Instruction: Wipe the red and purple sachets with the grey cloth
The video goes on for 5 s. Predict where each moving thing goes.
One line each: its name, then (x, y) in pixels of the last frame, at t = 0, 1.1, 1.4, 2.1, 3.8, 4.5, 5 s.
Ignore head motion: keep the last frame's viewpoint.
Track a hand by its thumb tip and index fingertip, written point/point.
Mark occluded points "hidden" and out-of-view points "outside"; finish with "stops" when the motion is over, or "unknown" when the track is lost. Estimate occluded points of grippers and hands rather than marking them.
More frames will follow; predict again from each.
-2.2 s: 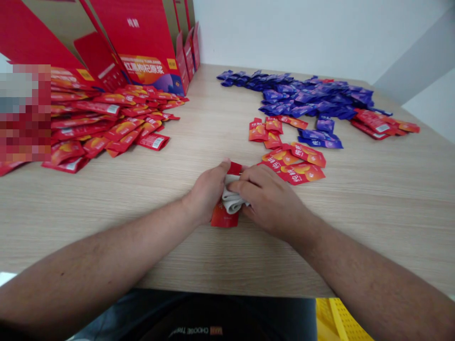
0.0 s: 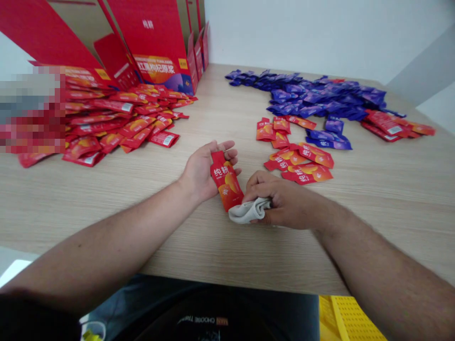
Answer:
grey cloth: (248, 211) (259, 205) (257, 200) (238, 205) (245, 203) (244, 203) (241, 202)
red sachet: (226, 182) (237, 184) (237, 175) (237, 176) (135, 98) hidden hidden
left hand: (219, 145)/(232, 141) (242, 158)/(240, 147) (237, 150)/(255, 156) (238, 157)/(251, 152) (124, 62)/(145, 76) (115, 116)/(114, 103) (141, 118)/(141, 107)
right hand: (248, 222)/(240, 213) (249, 203)/(247, 198) (247, 196)/(245, 192) (244, 205)/(233, 203) (255, 201)/(239, 197) (254, 202)/(238, 198) (251, 205)/(236, 198)

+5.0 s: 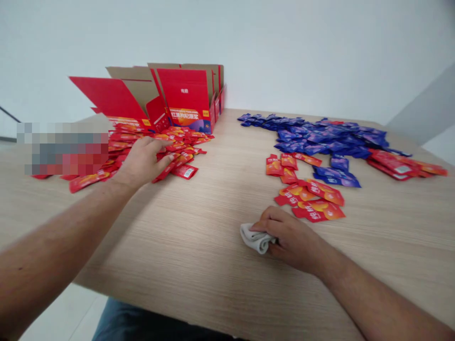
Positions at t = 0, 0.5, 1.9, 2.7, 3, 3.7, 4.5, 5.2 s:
grey cloth: (256, 238) (254, 238) (263, 240) (268, 243) (256, 229) (248, 243) (249, 252) (259, 230)
red sachet: (294, 194) (294, 194) (258, 213) (240, 215) (252, 240) (247, 215) (244, 216) (253, 240)
left hand: (175, 157)/(175, 148) (271, 192)/(271, 187) (254, 199)/(251, 193) (236, 187)/(250, 193) (251, 197)/(263, 204) (249, 199)/(261, 203) (245, 197)/(257, 200) (253, 204)/(266, 208)
right hand: (266, 241)/(251, 232) (261, 242)/(249, 233) (257, 242)/(250, 232) (261, 240)/(259, 230) (260, 231)/(252, 222) (256, 241)/(247, 240) (256, 248)/(248, 244) (263, 232)/(254, 224)

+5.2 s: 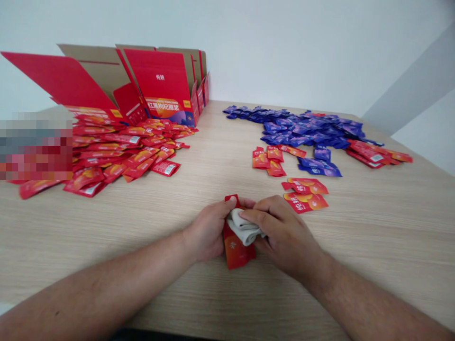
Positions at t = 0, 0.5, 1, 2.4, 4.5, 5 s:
grey cloth: (243, 227) (243, 226) (236, 247) (232, 265) (248, 244) (248, 245)
red sachet: (237, 239) (232, 234) (229, 215) (235, 220) hidden hidden
left hand: (237, 200)/(250, 203) (233, 196)/(247, 198) (231, 194)/(245, 197) (234, 201)/(234, 200) unknown
right hand: (247, 229)/(237, 221) (247, 229)/(237, 221) (244, 241)/(234, 236) (237, 264)/(230, 265) (255, 244)/(240, 235) (256, 245)/(238, 236)

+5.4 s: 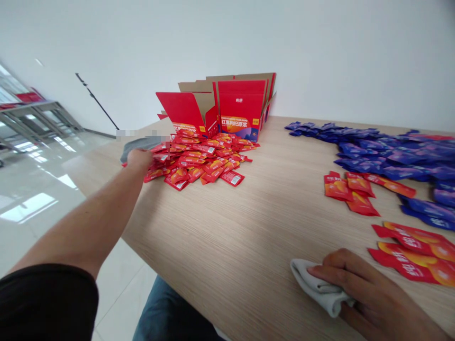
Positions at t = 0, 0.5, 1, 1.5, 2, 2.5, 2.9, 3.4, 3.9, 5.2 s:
grey cloth: (320, 287) (316, 286) (311, 284) (307, 280) (305, 282) (304, 283) (315, 289) (328, 246) (320, 260) (372, 238)
red sachet: (336, 187) (336, 187) (336, 187) (336, 187) (339, 180) (310, 189) (302, 218) (315, 232) (315, 225) (320, 247)
left hand: (155, 154)/(152, 156) (166, 161)/(167, 159) unknown
right hand: (334, 290)/(310, 274) (332, 286)/(307, 274) (323, 287)/(302, 273) (317, 288)/(299, 268) (315, 291)/(297, 271) (312, 291)/(297, 272) (323, 293)/(308, 280) (335, 257)/(324, 244) (330, 262)/(318, 251) (378, 236)/(371, 223)

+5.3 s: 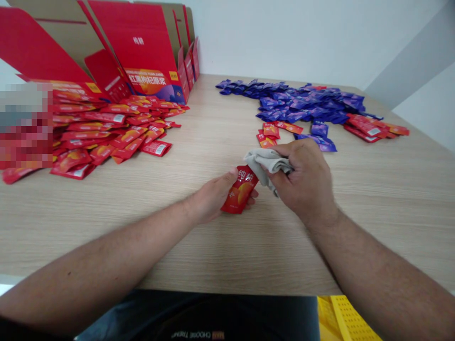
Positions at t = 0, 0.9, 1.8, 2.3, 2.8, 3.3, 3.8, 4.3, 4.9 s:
grey cloth: (267, 166) (254, 176) (243, 197) (240, 203) (241, 201) (237, 203) (234, 216) (231, 222) (231, 232)
red sachet: (240, 189) (246, 201) (202, 154) (149, 136) (103, 121) stops
red sachet: (300, 178) (300, 178) (300, 178) (300, 178) (300, 178) (300, 178) (300, 178) (302, 177) (266, 180)
left hand: (238, 166)/(253, 184) (246, 181)/(246, 181) (194, 138)/(193, 143) unknown
right hand: (264, 166)/(259, 158) (255, 179)/(247, 170) (251, 196)/(237, 190) (250, 199)/(235, 194) (250, 199)/(235, 194) (244, 205)/(231, 197) (240, 218)/(227, 212) (237, 224)/(228, 219) (236, 233)/(226, 228)

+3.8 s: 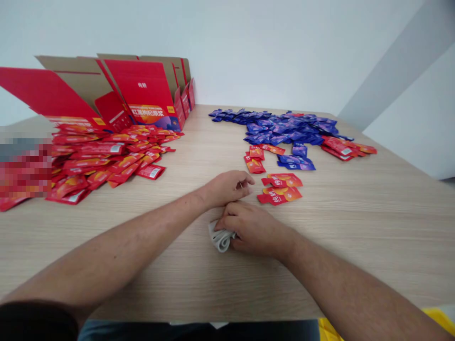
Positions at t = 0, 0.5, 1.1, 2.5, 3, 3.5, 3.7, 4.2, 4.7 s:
grey cloth: (222, 237) (219, 242) (218, 253) (229, 204) (220, 220) (215, 235) (217, 229) (221, 237) (236, 198)
red sachet: (280, 196) (285, 196) (252, 200) (219, 213) (219, 221) (213, 207) (213, 203) (216, 203) (222, 224)
left hand: (249, 192)/(253, 186) (267, 204)/(270, 201) (228, 189)/(238, 191) (222, 182)/(231, 192) (218, 190)/(227, 186) (216, 189)/(224, 185) (216, 186)/(226, 185) (216, 187)/(227, 186) (224, 186)/(239, 201)
right hand: (227, 238)/(216, 233) (225, 244)/(217, 239) (223, 254)/(214, 249) (233, 210)/(223, 195) (224, 227)/(213, 217) (220, 234)/(213, 227) (222, 232)/(214, 225) (226, 238)/(217, 236) (235, 197)/(230, 188)

